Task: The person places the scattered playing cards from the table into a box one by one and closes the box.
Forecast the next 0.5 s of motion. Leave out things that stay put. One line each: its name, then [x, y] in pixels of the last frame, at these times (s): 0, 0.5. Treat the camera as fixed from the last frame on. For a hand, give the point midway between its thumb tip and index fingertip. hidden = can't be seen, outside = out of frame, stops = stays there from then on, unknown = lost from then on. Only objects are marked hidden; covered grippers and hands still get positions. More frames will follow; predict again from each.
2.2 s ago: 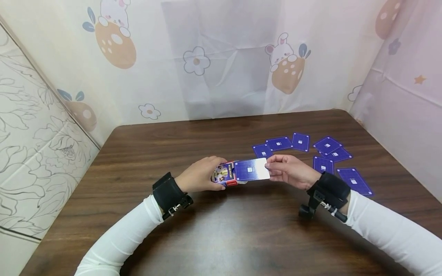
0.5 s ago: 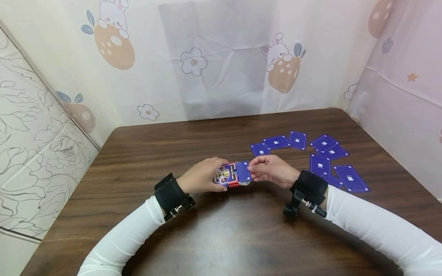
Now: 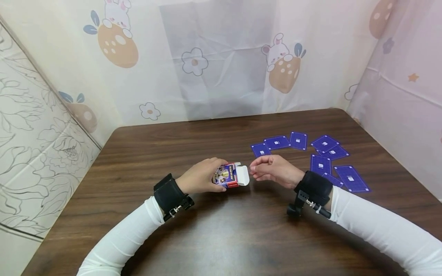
right hand: [259, 169] [270, 161]

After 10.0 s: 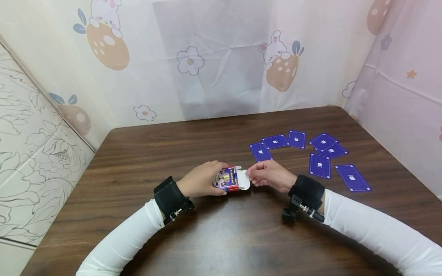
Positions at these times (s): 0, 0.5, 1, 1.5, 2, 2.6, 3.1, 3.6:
right hand: [255, 174] [261, 170] [291, 165] [318, 162] [323, 161] [323, 161] [324, 162] [328, 155]

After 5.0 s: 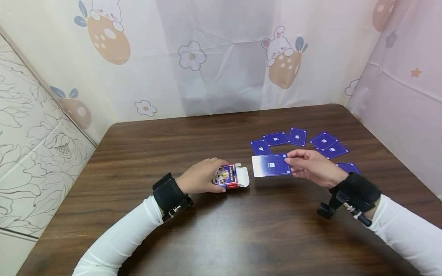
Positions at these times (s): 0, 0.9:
blue-backed playing card: [271, 165] [253, 170]
right hand: [294, 161] [275, 167]

